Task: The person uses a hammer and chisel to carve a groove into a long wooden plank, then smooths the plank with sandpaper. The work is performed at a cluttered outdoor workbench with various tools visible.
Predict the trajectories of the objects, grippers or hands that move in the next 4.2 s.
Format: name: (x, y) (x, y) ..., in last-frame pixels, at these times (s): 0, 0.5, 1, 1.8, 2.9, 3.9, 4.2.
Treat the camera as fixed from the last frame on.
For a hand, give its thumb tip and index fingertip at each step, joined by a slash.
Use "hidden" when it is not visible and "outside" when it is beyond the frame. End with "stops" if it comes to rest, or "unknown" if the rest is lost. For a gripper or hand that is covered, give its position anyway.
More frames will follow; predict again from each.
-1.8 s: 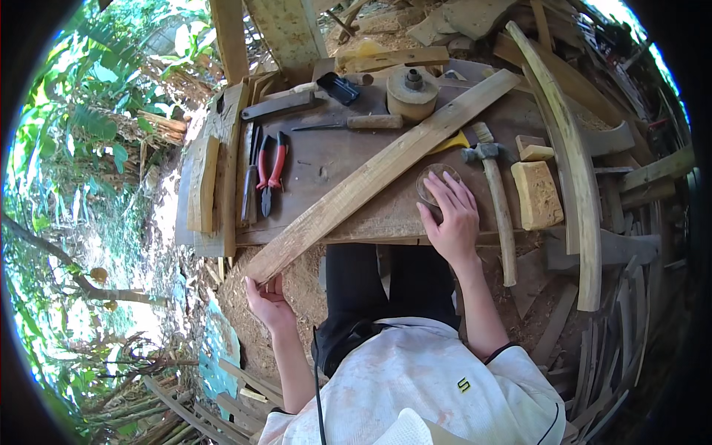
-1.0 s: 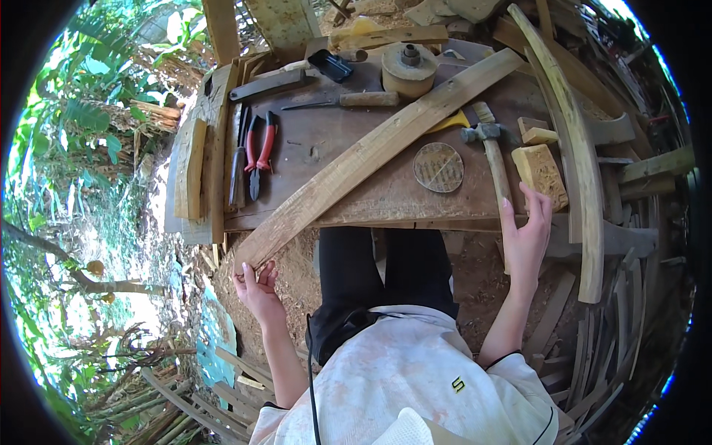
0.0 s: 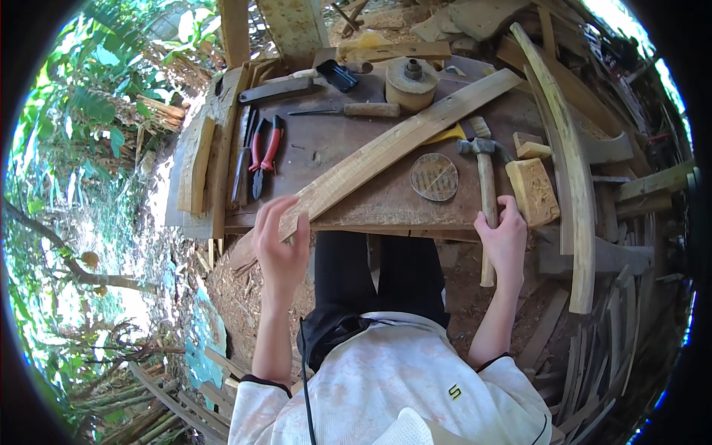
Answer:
claw hammer with wooden handle: (487, 191) (484, 190) (483, 191) hidden (481, 216) (503, 254) (508, 245)
yellow-handled paintbrush: (454, 132) (454, 132) (454, 132) (465, 122) (464, 132) (480, 152) (475, 152)
round shallow metal tin: (434, 178) (436, 177) (460, 194) stops
left hand: (302, 213)/(295, 201) (424, 193)/(423, 166) (441, 157)/(443, 132) (452, 162)/(452, 124) (459, 146)/(455, 120) (482, 161)/(484, 131) (391, 120)/(394, 102)

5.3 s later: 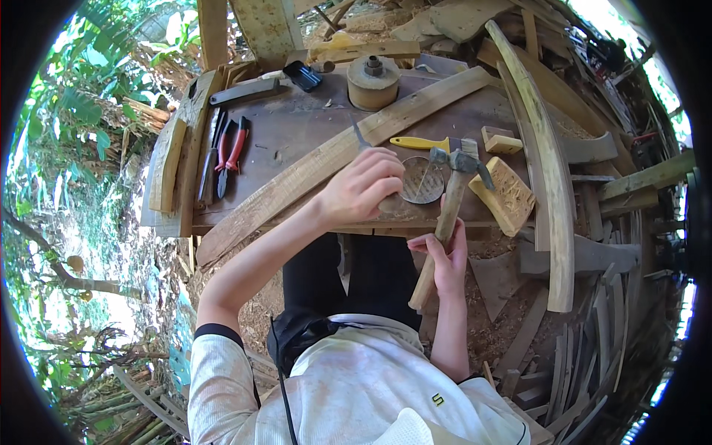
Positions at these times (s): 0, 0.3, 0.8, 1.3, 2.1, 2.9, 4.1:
claw hammer with wooden handle: (448, 214) (421, 219) (427, 214) (426, 213) (429, 215) (435, 213) (434, 209)
chisel with wooden handle: (374, 169) (379, 171) (375, 161) (375, 166) (382, 161) (379, 159) (381, 185)
left hand: (391, 198)/(401, 185) (407, 205)/(404, 195) (411, 190)/(389, 182) (407, 189)/(389, 183) (412, 201)/(402, 184) (417, 202)/(402, 178) (415, 221)/(396, 206)
right hand: (430, 233)/(439, 218) (413, 241)/(424, 221) (417, 241)/(430, 219) (418, 239)/(431, 217) (419, 244)/(433, 221) (422, 235)/(435, 217) (422, 229)/(438, 209)

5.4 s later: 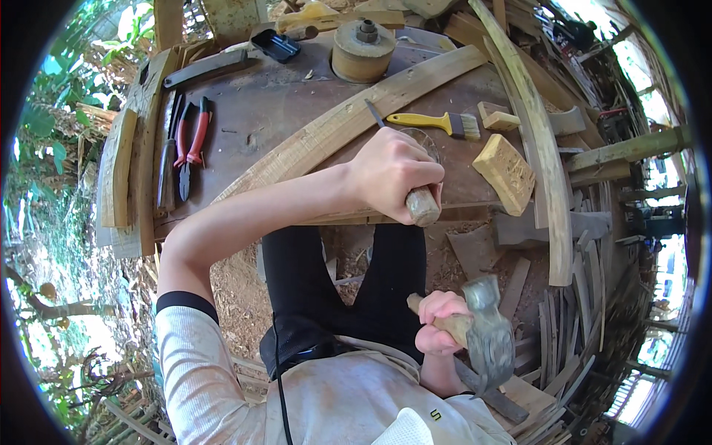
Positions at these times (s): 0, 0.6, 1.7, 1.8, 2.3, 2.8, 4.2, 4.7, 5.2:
claw hammer with wooden handle: (465, 327) (449, 301) (437, 281) (443, 305) (430, 278) (434, 268) (463, 331) (447, 326) (441, 312)
chisel with wooden handle: (398, 159) (395, 157) (389, 160) (394, 159) (392, 154) (386, 145) (398, 164) (398, 159) (397, 159)
left hand: (426, 201)/(421, 191) (426, 197)/(412, 186) (419, 206)/(410, 191) (419, 208)/(410, 192) (416, 208)/(410, 193) (406, 182)/(403, 173) (424, 210)/(420, 196) stops
right hand: (433, 329)/(432, 300) (416, 309)/(419, 288) (412, 291)/(414, 284) (413, 288)/(413, 285) (410, 288)/(406, 285) (413, 280)/(413, 274) (419, 333)/(424, 301) (409, 301)/(407, 296) (412, 296)/(411, 287)

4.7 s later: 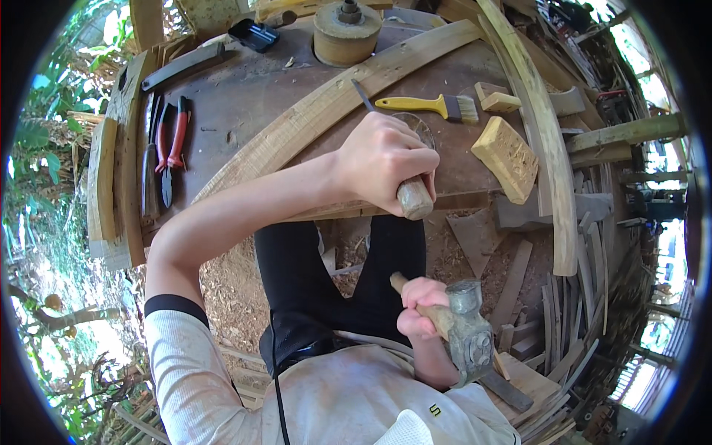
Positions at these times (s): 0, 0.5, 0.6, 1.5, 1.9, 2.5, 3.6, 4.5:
claw hammer with wooden handle: (447, 320) (440, 306) (432, 277) (437, 278) (435, 265) (425, 280) (444, 299) (423, 280)
left hand: (417, 192)/(411, 179) (416, 198)/(407, 183) (414, 199)/(406, 184) (407, 203)/(401, 187) (407, 200)/(402, 186) (410, 197)/(402, 180) (398, 200)/(397, 187) (398, 195)/(394, 177)
right hand: (407, 296)/(405, 290) (409, 290)/(408, 280) (407, 287)/(406, 277) (413, 283)/(412, 277) (417, 281)/(411, 277) (399, 289)/(401, 280) (413, 288)/(409, 282) (399, 287)/(395, 278)

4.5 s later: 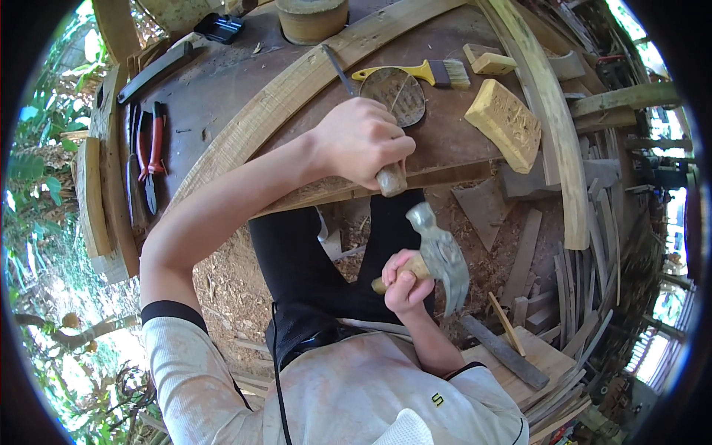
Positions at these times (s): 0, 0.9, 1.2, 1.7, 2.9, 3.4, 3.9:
claw hammer with wooden handle: (426, 264) (446, 302) (438, 290) (424, 292) (425, 271) (424, 266) (409, 262)
chisel with wooden handle: (363, 120) (364, 130) (363, 131) (358, 128) (351, 113) (346, 140) (322, 148)
left hand: (392, 174)/(385, 156) (394, 184)/(385, 167) (391, 186)/(384, 167) (387, 186)/(381, 165) (383, 165)/(372, 150) (386, 185)/(373, 176) (383, 176)/(345, 162)
right hand: (401, 273)/(397, 262) (412, 317)/(407, 287) (408, 306)/(401, 280) (387, 285)/(388, 282) (396, 279)/(396, 269) (406, 278)/(397, 272) (391, 279)/(386, 269)

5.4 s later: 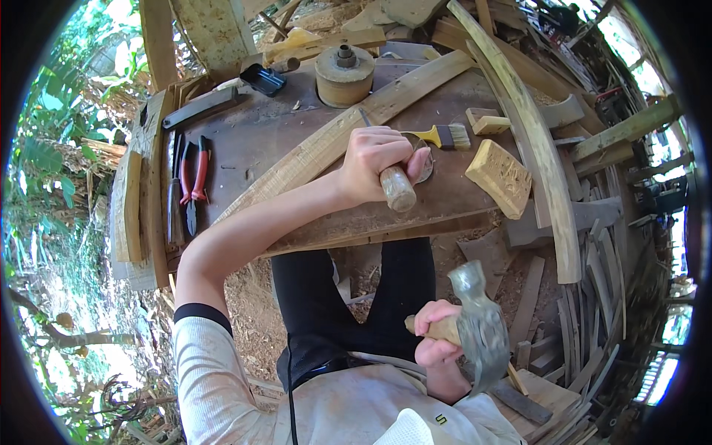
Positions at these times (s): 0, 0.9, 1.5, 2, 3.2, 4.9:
claw hammer with wooden handle: (463, 328) (456, 280) (437, 303) (430, 284) (436, 284) (439, 306)
chisel with wooden handle: (383, 159) (383, 161) (385, 166) (384, 166) (389, 165) (397, 165)
left hand: (425, 154)/(397, 168) (424, 158)/(398, 171) (418, 182)/(404, 186) (411, 196)/(408, 191) (412, 200)/(411, 192) (413, 201)/(414, 190)
right hand: (436, 345)/(426, 315) (427, 292)/(421, 286) (401, 295)/(403, 298) (406, 290)/(402, 297) (416, 294)/(411, 291) (416, 297)/(408, 287)

